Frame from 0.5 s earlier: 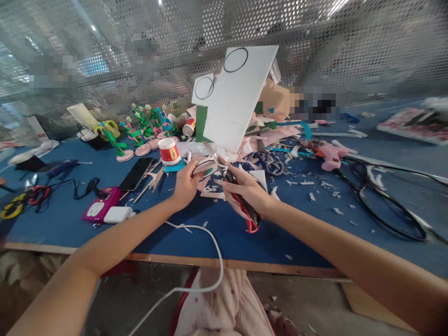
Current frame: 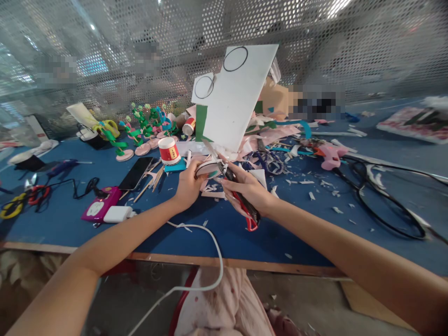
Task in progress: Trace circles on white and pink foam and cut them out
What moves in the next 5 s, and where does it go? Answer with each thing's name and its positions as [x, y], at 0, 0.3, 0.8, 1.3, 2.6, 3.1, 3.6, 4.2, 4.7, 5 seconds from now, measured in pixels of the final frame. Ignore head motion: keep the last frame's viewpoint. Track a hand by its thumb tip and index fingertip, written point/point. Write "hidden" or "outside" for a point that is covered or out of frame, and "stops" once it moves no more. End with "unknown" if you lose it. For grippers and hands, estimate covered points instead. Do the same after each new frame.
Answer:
white foam disc with black outline: [209, 169] [203, 166] [210, 168] [204, 165] [207, 169] [204, 168] [208, 164] [212, 163] [203, 163] [202, 162]
red and black scissors: [235, 187] [235, 187] [237, 181] [235, 183] [235, 186] [232, 189] [241, 175] [238, 180] [236, 180] [235, 183]
left hand: [210, 171]/[207, 166] [202, 169]/[203, 162] [211, 170]/[205, 162] [206, 167]/[200, 160] [208, 172]/[209, 165] [208, 170]/[206, 164] [214, 170]/[199, 153] [211, 168]/[201, 155] [205, 163]/[197, 162] [205, 163]/[197, 160]
right hand: [220, 183]/[218, 157] [218, 184]/[216, 159] [222, 178]/[221, 154] [221, 181]/[217, 157] [219, 183]/[217, 157] [215, 186]/[214, 160] [228, 169]/[226, 160] [221, 174]/[233, 178] [223, 171]/[220, 154] [220, 177]/[218, 156]

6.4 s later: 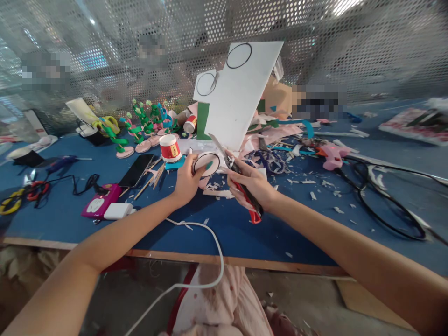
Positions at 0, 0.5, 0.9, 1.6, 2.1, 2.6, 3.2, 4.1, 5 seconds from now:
left hand: [209, 165]/[202, 161] [209, 165]/[205, 160] [208, 165]/[203, 161] [210, 168]/[208, 165] [215, 169]/[208, 174] [214, 169]/[208, 173] [212, 166]/[203, 172] stops
right hand: [224, 173]/[221, 152] [222, 176]/[218, 155] [221, 177]/[219, 154] [221, 177]/[219, 155] [221, 178]/[217, 156] [220, 179]/[219, 155] stops

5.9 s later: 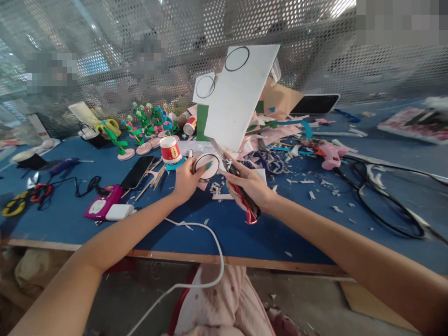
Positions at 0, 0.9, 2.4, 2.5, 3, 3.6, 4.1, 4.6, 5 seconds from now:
white foam disc with black outline: [206, 166] [206, 164] [208, 169] [208, 169] [201, 166] [202, 167] [210, 172] [213, 160] [213, 160]
red and black scissors: [237, 181] [238, 179] [233, 186] [233, 186] [229, 190] [232, 187] [230, 182] [243, 171] [244, 168]
left hand: [210, 165]/[201, 168] [209, 164]/[201, 161] [213, 170]/[210, 175] [213, 171]/[211, 175] [204, 166]/[202, 170] [207, 166]/[206, 169] [213, 173]/[211, 175] [219, 176]/[202, 145] [221, 177]/[203, 145]
right hand: [223, 174]/[224, 154] [224, 174]/[223, 152] [217, 183]/[220, 157] [217, 183]/[219, 157] [214, 188]/[214, 162] [217, 186]/[213, 161] [216, 183]/[214, 159] [226, 167]/[235, 165] [228, 165]/[242, 170]

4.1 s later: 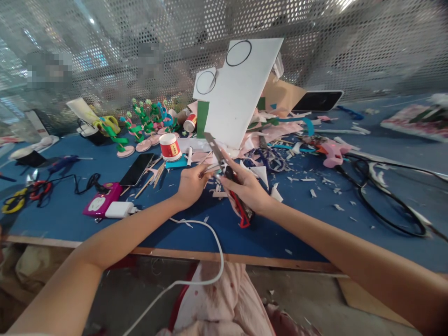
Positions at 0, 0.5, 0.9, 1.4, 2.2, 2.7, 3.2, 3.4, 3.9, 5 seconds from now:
white foam disc with black outline: [211, 170] [214, 158] [214, 158] [211, 160] [200, 153] [198, 163] [195, 162] [193, 160] [194, 159] hidden
red and black scissors: [231, 180] [244, 168] [245, 166] [241, 166] [244, 160] [234, 165] [233, 172] [233, 172] [247, 164] [247, 164]
white foam board with traced circles: [237, 91] [237, 91] [237, 91] [237, 91] [237, 91] [237, 91] [237, 91] [237, 91] [237, 91] [224, 66]
left hand: [213, 170]/[211, 173] [220, 173]/[203, 142] [221, 175]/[203, 143] [220, 176]/[204, 145] [205, 162]/[191, 150] [205, 167]/[191, 150] [203, 176]/[196, 158] [197, 171]/[191, 155] [198, 168]/[199, 154] [211, 117]/[217, 93]
right hand: [217, 181]/[214, 157] [227, 164]/[235, 163] [228, 163]/[242, 168] [225, 165]/[233, 168] [230, 161]/[239, 158] [227, 165]/[235, 157] [258, 151]/[254, 122] [239, 155]/[243, 137] [245, 170]/[249, 160] [265, 146]/[263, 151]

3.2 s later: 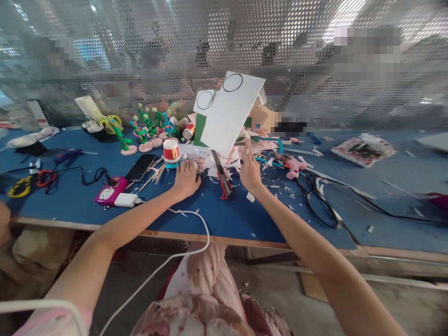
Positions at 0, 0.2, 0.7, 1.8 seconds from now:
red and black scissors: [222, 175] [222, 175] [233, 171] [234, 171]
white foam board with traced circles: [227, 111] [227, 111] [227, 111] [222, 94]
left hand: [198, 177]/[193, 162] [192, 172]/[189, 158] [194, 170]/[196, 159] [208, 131]/[215, 112]
right hand: [243, 161]/[241, 139] [228, 163]/[232, 148] [231, 175]/[235, 167] [248, 157]/[246, 162]

